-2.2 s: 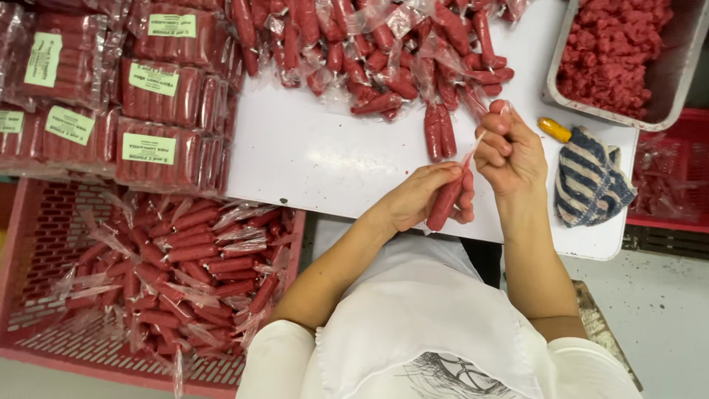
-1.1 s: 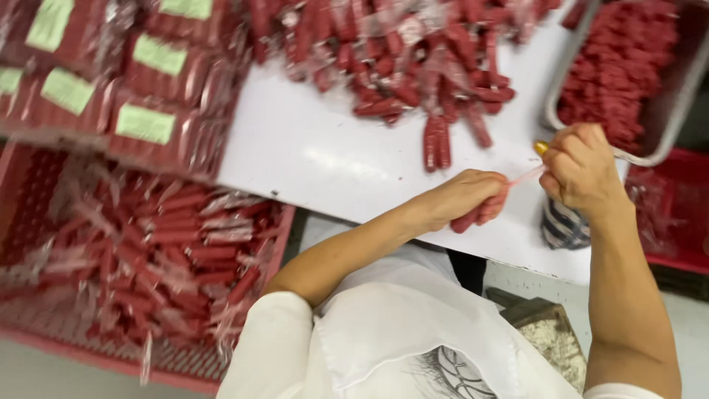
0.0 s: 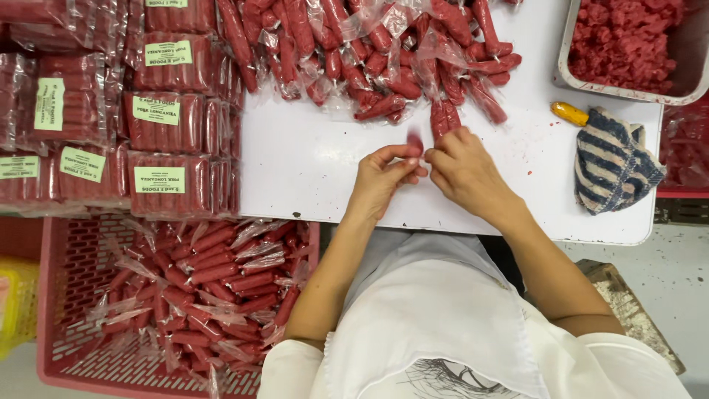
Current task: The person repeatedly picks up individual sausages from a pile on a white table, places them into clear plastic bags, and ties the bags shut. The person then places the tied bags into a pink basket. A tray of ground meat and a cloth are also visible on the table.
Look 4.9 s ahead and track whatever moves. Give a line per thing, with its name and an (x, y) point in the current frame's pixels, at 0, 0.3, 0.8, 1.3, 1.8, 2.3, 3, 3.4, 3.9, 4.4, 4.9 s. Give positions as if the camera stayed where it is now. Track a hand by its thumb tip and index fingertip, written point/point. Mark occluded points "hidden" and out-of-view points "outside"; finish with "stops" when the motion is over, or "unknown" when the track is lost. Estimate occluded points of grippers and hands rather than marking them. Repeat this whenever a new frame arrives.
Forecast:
small yellow tool: (569, 113) (569, 113) (569, 113) (569, 113) (569, 113) (569, 113) (569, 113) (569, 113) (569, 113) (569, 113) (448, 177)
red sausage in plastic sleeve: (414, 150) (440, 176) (416, 182) (430, 173) (436, 161) hidden hidden hidden hidden hidden hidden
red sausage in plastic sleeve: (439, 121) (439, 121) (439, 121) (439, 121) (439, 121) (439, 121) (461, 201) (445, 166) (425, 166) (409, 168) (405, 164)
left hand: (418, 161)/(418, 151) (444, 164)/(442, 156) (414, 161)/(412, 161) (431, 163)/(437, 166) (438, 158)/(442, 159) (268, 196)/(253, 184) (466, 167)/(474, 185) (417, 188)/(413, 177) (430, 181)/(434, 170) (397, 148)/(394, 146) (389, 144)/(387, 144)
right hand: (432, 164)/(428, 160) (454, 159)/(450, 160) (424, 166)/(419, 159) (438, 158)/(435, 154) (464, 115)/(463, 119) (420, 105)/(418, 102) (434, 109)/(442, 120) (415, 183)/(419, 177) (454, 170)/(449, 179) (491, 146)/(483, 131) (460, 189)/(446, 172)

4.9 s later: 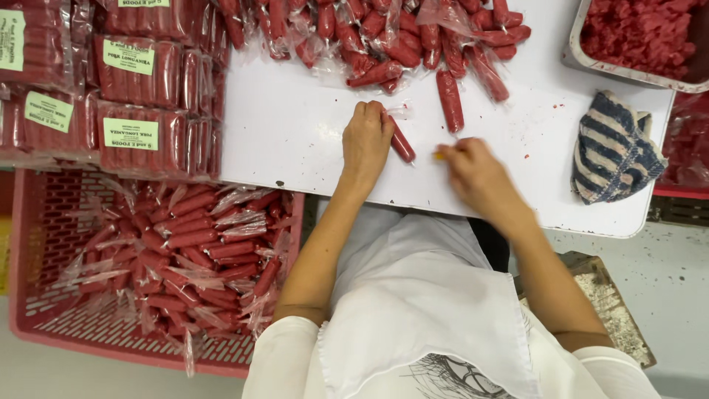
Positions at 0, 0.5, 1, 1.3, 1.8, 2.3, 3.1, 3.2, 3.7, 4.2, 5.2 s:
striped cloth: (615, 150) (615, 150) (615, 150) (615, 150) (615, 150) (616, 132) (609, 132) (596, 131) (590, 129) (585, 147) (585, 147)
small yellow tool: (442, 155) (440, 152) (530, 80) stops
red sausage in plastic sleeve: (400, 141) (398, 140) (412, 155) (426, 144) (409, 161) (417, 149) (518, 154) (519, 157) (523, 173) hidden hidden
red sausage in plastic sleeve: (489, 76) (489, 76) (489, 76) (489, 76) (489, 76) (489, 76) (489, 76) (489, 76) (489, 76) (463, 109) (419, 167)
left hand: (383, 115)/(380, 115) (381, 117)/(379, 113) (400, 131)/(397, 128) (414, 131)/(414, 129) (438, 149)/(439, 145) (439, 136)/(443, 132) (546, 149)/(545, 151) (536, 148)/(537, 151) (541, 161)/(543, 171) (230, 208)/(206, 208) (427, 136)/(435, 153)
right hand: (453, 168)/(440, 150) (450, 165)/(439, 146) (412, 132)/(408, 126) (430, 130)/(427, 120) (432, 137)/(430, 134) (618, 123)/(629, 133) (599, 151)/(597, 147) (569, 153)/(572, 134) (575, 138)/(575, 127) (496, 78)/(494, 72) (430, 70)/(434, 80)

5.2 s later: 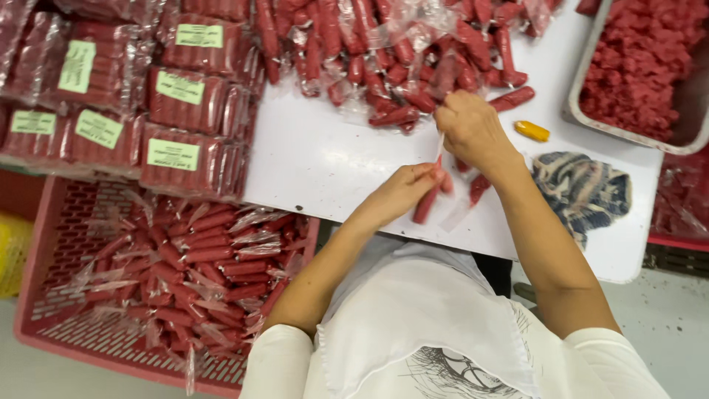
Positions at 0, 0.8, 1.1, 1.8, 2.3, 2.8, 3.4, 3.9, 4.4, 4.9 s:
red sausage in plastic sleeve: (428, 199) (426, 177) (426, 185) (453, 173) (468, 185) hidden hidden hidden hidden hidden
red sausage in plastic sleeve: (480, 186) (480, 186) (480, 186) (480, 186) (476, 179) (473, 172) (477, 225) (491, 228) (505, 232) (451, 184)
left hand: (441, 173)/(447, 189) (426, 156)/(425, 149) (428, 167)/(427, 160) (441, 174)/(438, 170) (467, 181)/(470, 177) (326, 215)/(320, 203) (501, 197)/(500, 216) (412, 167)/(415, 165) (517, 221)/(509, 223) (448, 151)/(447, 152)
right hand: (445, 115)/(449, 124) (443, 171)/(429, 177) (445, 161)/(438, 154) (447, 161)/(446, 162) (503, 135)/(504, 140) (459, 198)/(466, 196) (518, 162)/(523, 166) (422, 166)/(430, 164) (602, 169)/(602, 181) (465, 162)/(460, 135)

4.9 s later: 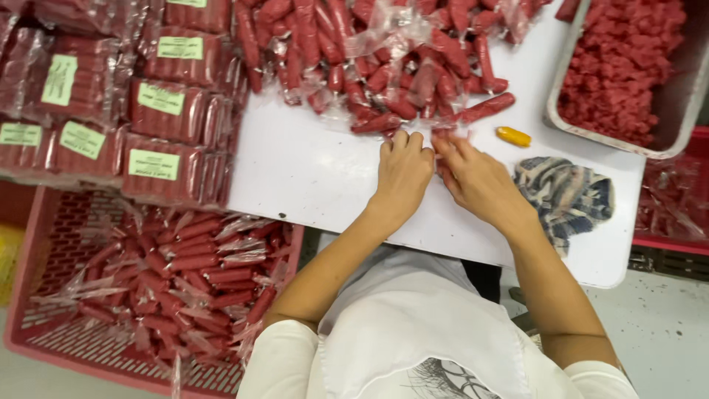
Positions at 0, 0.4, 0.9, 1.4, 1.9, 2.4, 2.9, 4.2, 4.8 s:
red sausage in plastic sleeve: (424, 194) (393, 159) (433, 184) (407, 191) (402, 200) (342, 184) hidden hidden hidden
red sausage in plastic sleeve: hidden hidden hidden hidden hidden hidden hidden (415, 173) (461, 220)
left hand: (425, 160)/(424, 160) (387, 186)/(388, 177) (430, 181)/(427, 174) (402, 182)/(401, 185) (407, 203)/(402, 199) (349, 175)/(356, 173) (233, 224)/(225, 201) (410, 174)/(415, 179) (478, 197)/(474, 217)
right hand: (442, 170)/(436, 144) (399, 191)/(400, 186) (437, 184)/(435, 177) (416, 181)/(412, 173) (411, 167)/(412, 177) (364, 106)/(361, 110) (320, 17)/(304, 6) (420, 176)/(431, 173) (640, 112)/(644, 110)

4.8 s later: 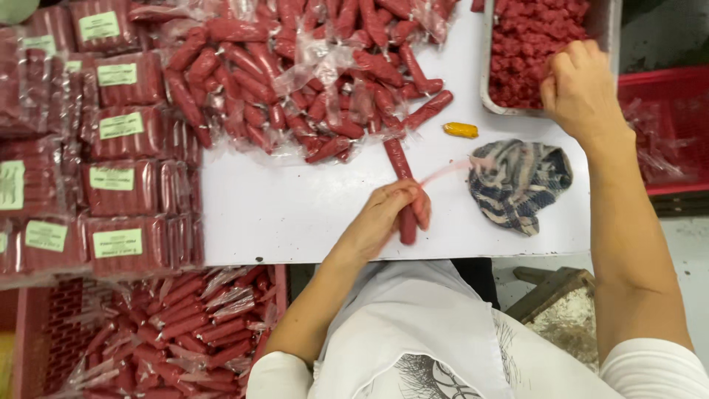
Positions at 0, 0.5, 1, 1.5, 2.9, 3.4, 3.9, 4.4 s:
red sausage in plastic sleeve: (407, 218) (355, 230) (364, 203) (373, 215) hidden hidden hidden hidden
red sausage in plastic sleeve: hidden hidden hidden hidden hidden (400, 197) (330, 219) (416, 218)
left hand: (418, 193)/(417, 213) (360, 242)/(359, 233) (375, 211)/(374, 201) (370, 202)/(367, 202) (197, 277)/(181, 279) (405, 160)/(417, 171) (337, 190)/(347, 185) (432, 186)/(418, 198)
right hand: (555, 76)/(557, 73) (374, 208)/(367, 205) (387, 203)/(385, 210) (384, 202)/(375, 181) (337, 98)/(343, 101) (413, 135)/(418, 142) (340, 193)/(315, 179) (448, 173)/(454, 163)

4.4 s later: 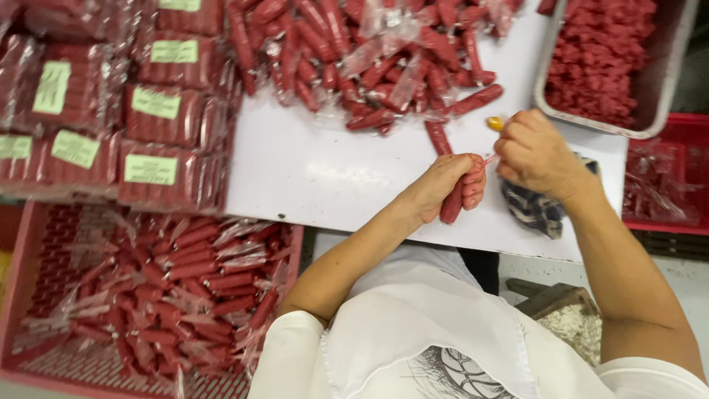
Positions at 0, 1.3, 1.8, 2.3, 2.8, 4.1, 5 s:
red sausage in plastic sleeve: (454, 199) (426, 151) (428, 180) (394, 172) (424, 167) hidden hidden
red sausage in plastic sleeve: (370, 120) (370, 120) (370, 120) (370, 120) (370, 120) (392, 158) (431, 215)
left hand: (479, 170)/(464, 179) (418, 162)/(418, 155) (436, 171)/(433, 166) (383, 163)/(386, 169) (424, 169)/(423, 152) (379, 152)/(374, 144) (432, 176)/(442, 197)
right hand: (496, 160)/(502, 153) (423, 183)/(427, 184) (436, 172)/(434, 160) (398, 167)/(391, 158) (432, 152)/(435, 158) (425, 146)/(425, 147) (421, 138)/(404, 140)

